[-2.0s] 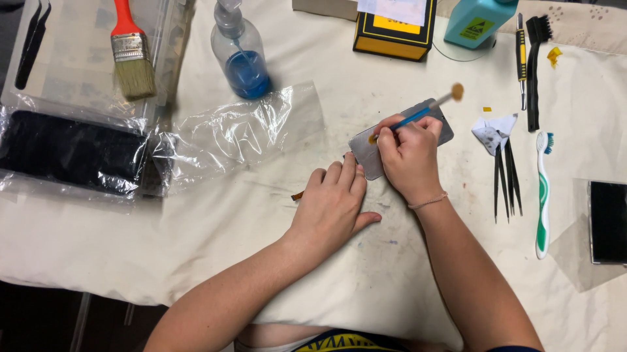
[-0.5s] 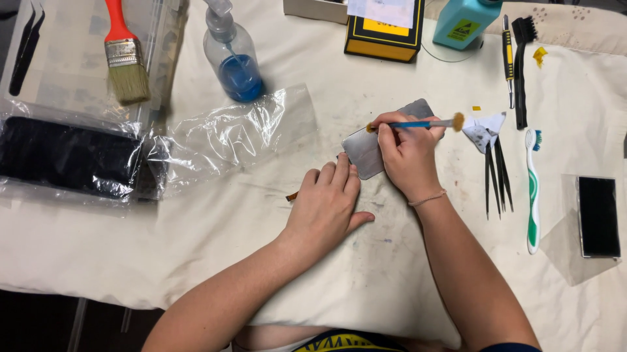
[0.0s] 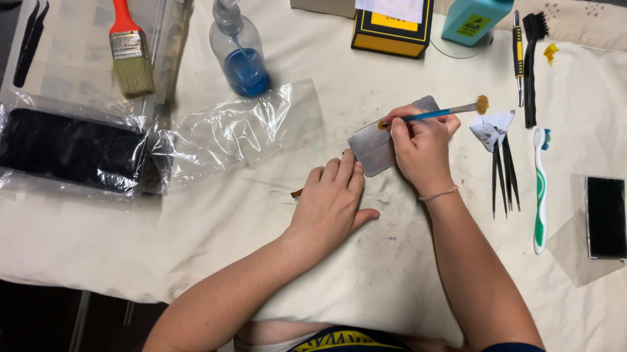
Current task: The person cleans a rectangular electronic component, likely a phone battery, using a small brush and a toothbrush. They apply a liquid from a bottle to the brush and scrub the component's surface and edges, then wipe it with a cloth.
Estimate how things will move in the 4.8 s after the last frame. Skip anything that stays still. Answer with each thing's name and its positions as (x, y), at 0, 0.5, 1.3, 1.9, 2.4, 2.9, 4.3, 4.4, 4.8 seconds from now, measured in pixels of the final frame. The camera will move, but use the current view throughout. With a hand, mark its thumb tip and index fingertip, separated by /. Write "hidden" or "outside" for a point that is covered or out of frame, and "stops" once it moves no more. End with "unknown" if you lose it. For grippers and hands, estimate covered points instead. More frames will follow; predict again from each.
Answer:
small blue double-ended brush: (431, 114) (428, 136) (410, 147) (437, 126) (456, 117) (446, 106) (413, 110) (424, 106) (497, 74)
right hand: (396, 120)/(384, 127) (388, 138)/(379, 147) (376, 155)/(368, 161) (403, 150)/(397, 162) (419, 143)/(409, 150) (410, 135)/(402, 144) (383, 121)/(386, 115) (385, 120)/(387, 119) (445, 97)/(440, 104)

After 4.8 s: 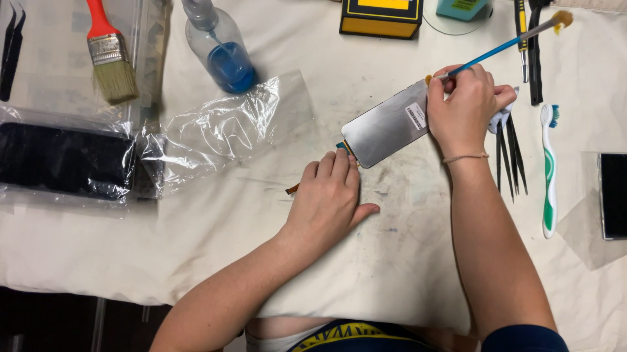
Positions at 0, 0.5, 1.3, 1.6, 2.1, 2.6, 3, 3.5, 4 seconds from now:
small blue double-ended brush: (496, 51) (487, 60) (495, 76) (446, 109) (510, 70) (471, 112) (459, 121) (437, 135) (500, 57)
right hand: (442, 79)/(437, 87) (432, 90)/(435, 92) (441, 101)/(440, 111) (397, 131)/(398, 134) (449, 102)/(450, 100) (418, 132)/(428, 153) (407, 143)/(410, 147) (395, 149)/(394, 147) (442, 90)/(446, 91)

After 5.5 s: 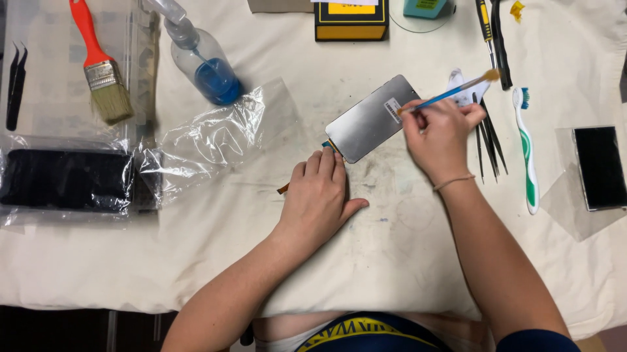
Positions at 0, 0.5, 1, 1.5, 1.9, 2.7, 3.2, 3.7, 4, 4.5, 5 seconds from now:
small blue double-ended brush: (446, 94) (445, 92) (512, 87) stops
white and green toothbrush: (526, 150) (526, 150) (529, 137) (496, 131) (358, 139) (370, 143) (426, 102) (422, 111) (438, 114) (421, 150) (387, 173)
right hand: (405, 116)/(404, 109) (416, 109)/(415, 107) (520, 136)/(540, 135) (497, 144)/(503, 118) (368, 155)/(347, 133) (383, 159)/(354, 136) (428, 112)/(412, 79) (423, 125)/(404, 97) (439, 124)/(425, 96) (426, 167)/(406, 133) (395, 186)/(367, 156)

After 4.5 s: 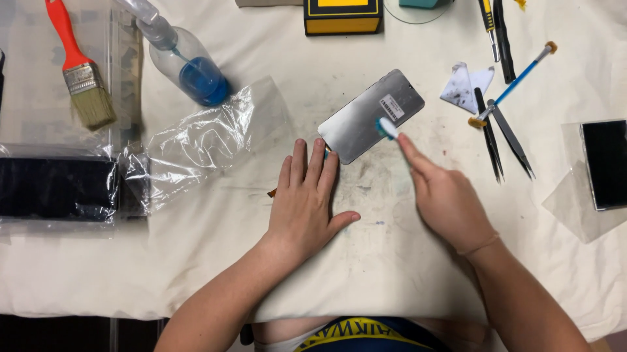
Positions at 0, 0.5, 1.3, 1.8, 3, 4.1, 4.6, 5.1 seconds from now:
white and green toothbrush: (414, 156) (379, 181) (395, 145) (357, 158) (438, 130) (372, 159) (425, 106) (552, 94)
left hand: (363, 216)/(331, 154) (364, 216)/(335, 161) (364, 217)/(336, 161) (362, 217)/(335, 161) (362, 215)/(334, 159) (365, 215)/(335, 159) (364, 217)/(336, 159) (370, 221)/(311, 163)
right hand: (419, 174)/(399, 138) (387, 195)/(358, 164) (404, 160)/(378, 123) (368, 168)/(337, 140) (437, 140)/(420, 105) (383, 172)/(353, 146) (425, 115)/(410, 81) (544, 110)/(565, 83)

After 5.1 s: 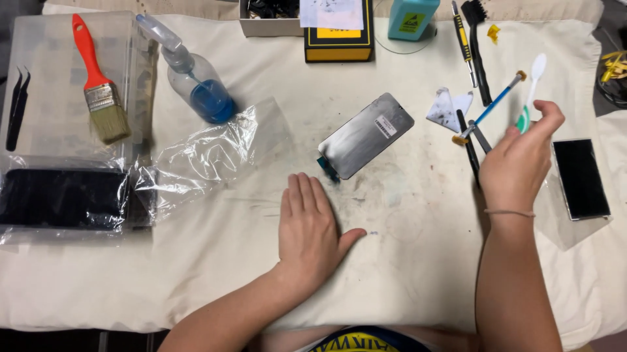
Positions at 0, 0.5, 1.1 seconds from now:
white and green toothbrush: (524, 116) (502, 123) (502, 122)
left hand: (366, 232)/(311, 177) (340, 162)/(314, 138) (335, 164)/(317, 158)
right hand: (519, 131)/(535, 107) (474, 119)/(473, 134) (481, 125)/(473, 123)

